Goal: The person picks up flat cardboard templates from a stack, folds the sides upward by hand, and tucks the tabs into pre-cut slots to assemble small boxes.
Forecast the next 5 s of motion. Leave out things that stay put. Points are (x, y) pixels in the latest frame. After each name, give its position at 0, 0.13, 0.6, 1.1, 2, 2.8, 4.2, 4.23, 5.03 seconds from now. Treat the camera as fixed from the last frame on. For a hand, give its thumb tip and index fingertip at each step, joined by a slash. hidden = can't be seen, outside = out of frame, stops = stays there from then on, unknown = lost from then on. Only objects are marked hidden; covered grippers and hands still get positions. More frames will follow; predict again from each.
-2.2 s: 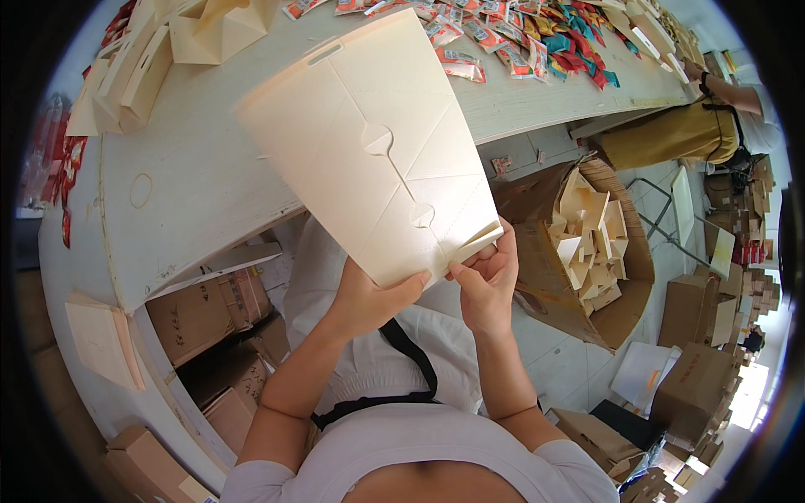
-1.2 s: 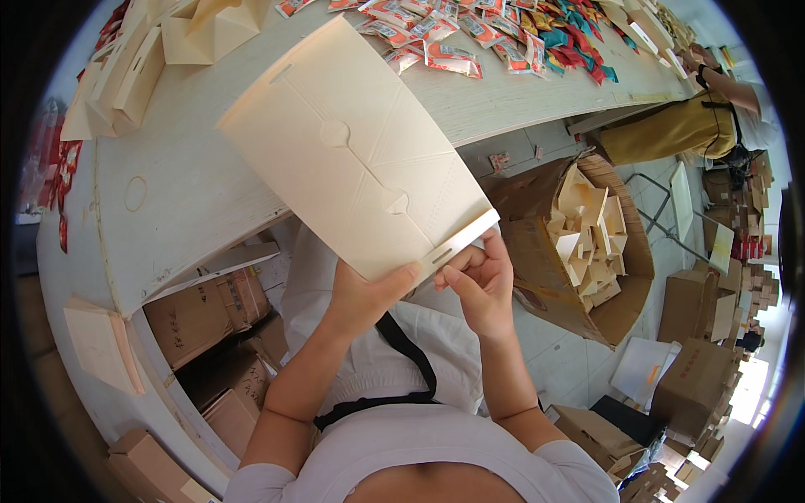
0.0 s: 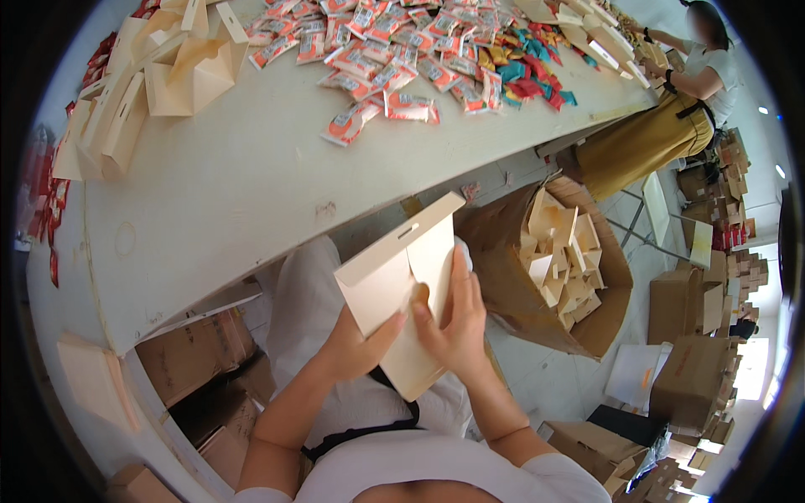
cream cardboard box template: (405, 292) (410, 299) (411, 312) (417, 268) (413, 273) (378, 332) (383, 304) (383, 303) (380, 326)
left hand: (399, 317)/(404, 286) (393, 308)/(399, 286) (382, 305)/(389, 289) (399, 303)/(393, 304) (375, 294)/(379, 283) (348, 282)/(391, 276) (378, 329)/(358, 276) (377, 330)/(359, 278) (378, 335)/(373, 306)
right hand: (416, 303)/(463, 247) (437, 297)/(456, 249) (440, 306)/(448, 262) (398, 307)/(418, 272) (415, 312)/(428, 309) (361, 367)/(378, 353) (425, 329)/(451, 261) (417, 327)/(440, 264) (407, 336)/(388, 288)

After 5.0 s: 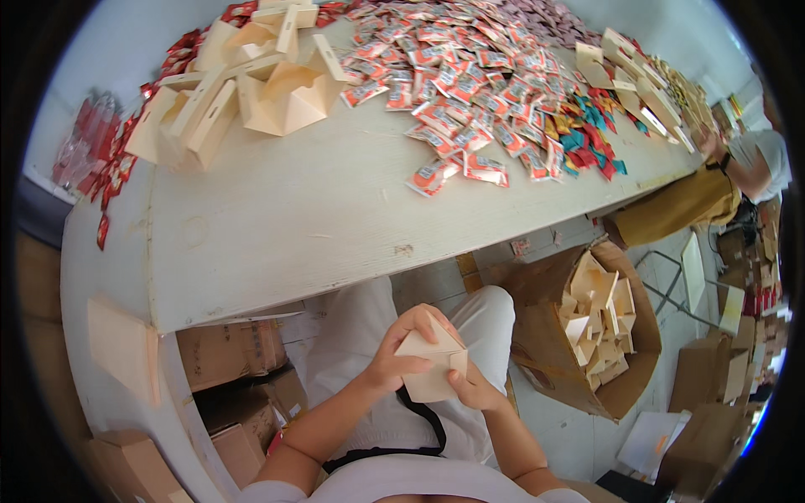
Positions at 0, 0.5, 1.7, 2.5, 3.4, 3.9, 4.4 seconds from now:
cream cardboard box template: (431, 358) (433, 371) (343, 32) stops
cream cardboard box template: (123, 348) (123, 348) (123, 348) (123, 343) (442, 267) (420, 256) (420, 262)
left hand: (430, 366)/(430, 340) (429, 376)/(421, 352) (172, 370)/(140, 364) (130, 394)/(127, 390) (433, 346)/(410, 309) (443, 353)/(443, 337) (446, 355)/(444, 340)
right hand: (452, 371)/(440, 327) (449, 380)/(434, 341) (336, 144)/(382, 76) (400, 342)/(404, 293) (478, 355)/(507, 334) (463, 356)/(489, 309) (469, 351)/(493, 313)

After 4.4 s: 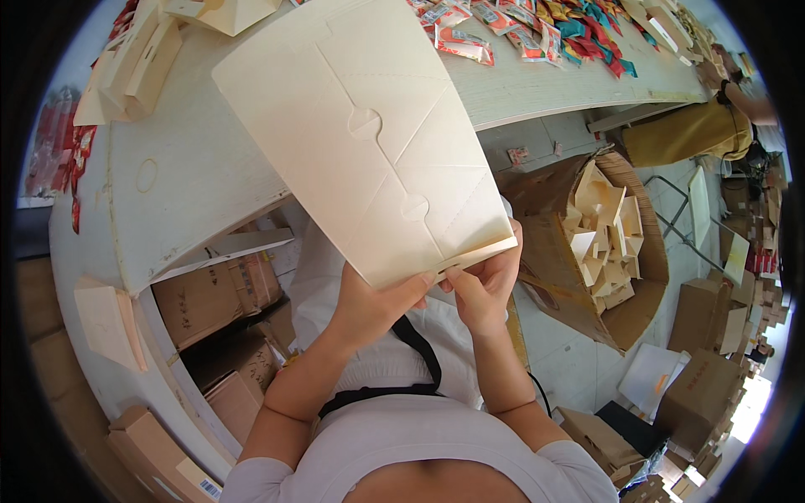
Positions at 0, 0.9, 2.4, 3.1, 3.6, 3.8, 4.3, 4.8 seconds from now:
cream cardboard box template: (384, 157) (357, 233) (458, 160) (399, 154) (405, 161) (388, 176) (428, 249) (415, 254)
left hand: (426, 272)/(423, 254) (443, 319)/(445, 317) (405, 266)/(418, 257) (414, 264)/(416, 250) (415, 271)/(412, 256) (410, 284)/(406, 252) (405, 290)/(420, 248) (408, 288)/(421, 256)
right hand: (456, 267)/(483, 218) (508, 240)/(473, 249) (442, 286)/(471, 266) (440, 262)/(471, 219) (478, 249)/(473, 244) (477, 252)/(467, 257) (401, 297)/(480, 192) (417, 279)/(483, 197)

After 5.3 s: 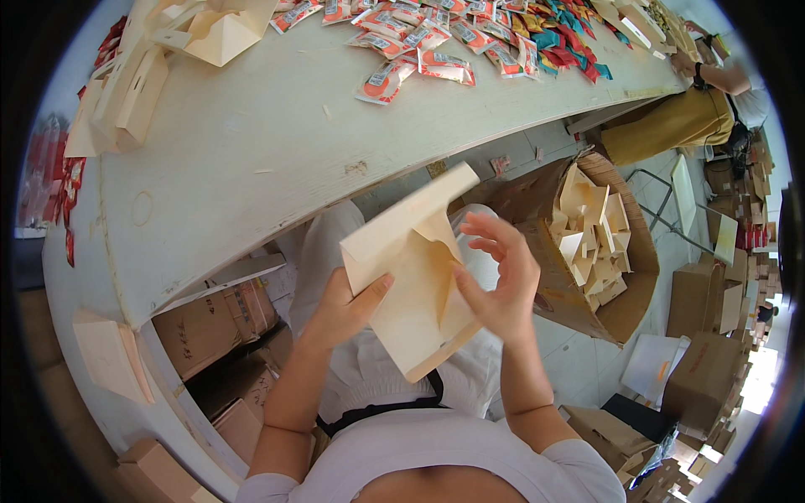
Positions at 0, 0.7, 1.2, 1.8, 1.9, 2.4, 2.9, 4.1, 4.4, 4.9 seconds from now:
cream cardboard box template: (415, 274) (443, 246) (414, 253) (390, 275) (378, 290) (381, 311) (372, 315) (389, 271) (386, 279) (346, 319)
left hand: (389, 279)/(390, 257) (426, 304)/(422, 292) (389, 271)/(397, 247) (330, 257)/(380, 226) (341, 241)/(387, 221) (323, 252)/(388, 220) (310, 253)/(378, 222) (331, 326)/(348, 270) (339, 317)/(354, 284) (341, 296)/(362, 257)
right hand: (457, 272)/(482, 222) (428, 286)/(429, 260) (431, 271)/(426, 271) (394, 325)/(409, 301) (381, 340)/(395, 315) (382, 371)/(383, 341) (371, 382)/(380, 353) (381, 321)/(377, 311) (386, 329)/(380, 320) (372, 366)/(360, 363)

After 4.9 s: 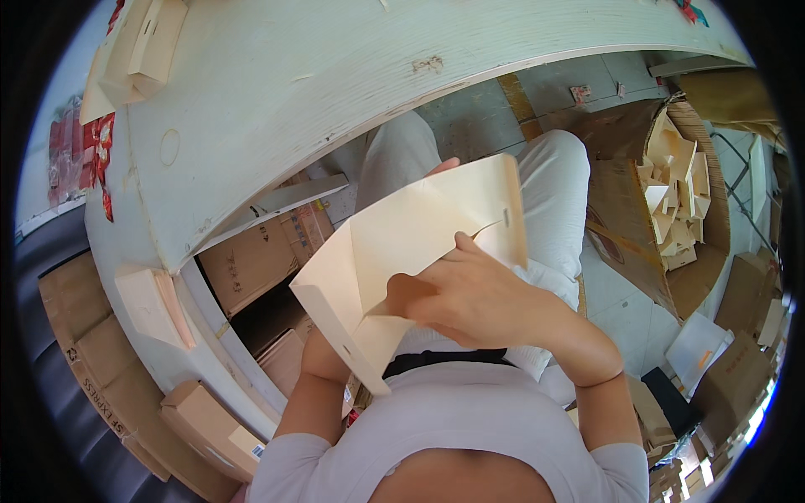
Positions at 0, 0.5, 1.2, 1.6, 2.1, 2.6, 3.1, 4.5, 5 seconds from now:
cream cardboard box template: (409, 258) (432, 255) (427, 243) (428, 235) (418, 241) (429, 226) (441, 213) (427, 208) (481, 159)
left hand: (404, 231)/(433, 181) (401, 210)/(414, 183) (391, 217)/(378, 220) (378, 271)/(384, 204) (390, 319)/(389, 197) (414, 262)/(377, 172) (435, 254)/(398, 183) (375, 199)/(376, 177) (332, 248)/(324, 147)
right hand: (435, 315)/(421, 310) (416, 331)/(403, 283) (416, 320)/(408, 269) (423, 317)/(414, 289) (428, 310)/(425, 294) (494, 275)/(535, 186) (466, 250)/(466, 189) (482, 253)/(474, 201) (528, 232)/(579, 119)

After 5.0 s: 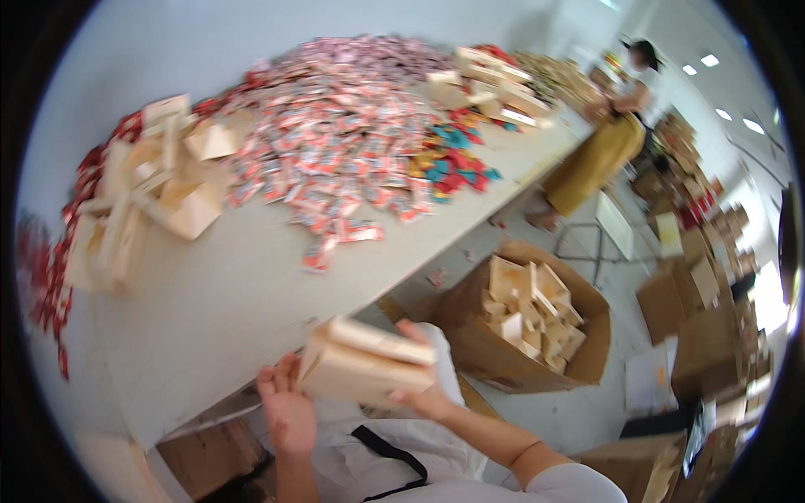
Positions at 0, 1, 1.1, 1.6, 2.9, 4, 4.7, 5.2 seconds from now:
cream cardboard box template: (367, 362) (245, 89) stops
cream cardboard box template: (116, 465) (116, 465) (116, 465) (114, 458) (104, 389) (346, 301) (347, 316) (366, 329)
left hand: (288, 418)/(271, 366) (164, 488)/(138, 485) (166, 489)/(140, 486) (159, 484)/(145, 484) (143, 481)/(133, 478) (389, 375)/(381, 359) (388, 376)/(382, 359) (385, 399)/(372, 369)
right hand: (391, 393)/(408, 323) (410, 323)/(409, 294) (412, 324)/(411, 296) (414, 352)/(410, 324) (378, 415)/(364, 375) (410, 372)/(423, 331) (409, 385)/(405, 381) (428, 376)/(422, 366)

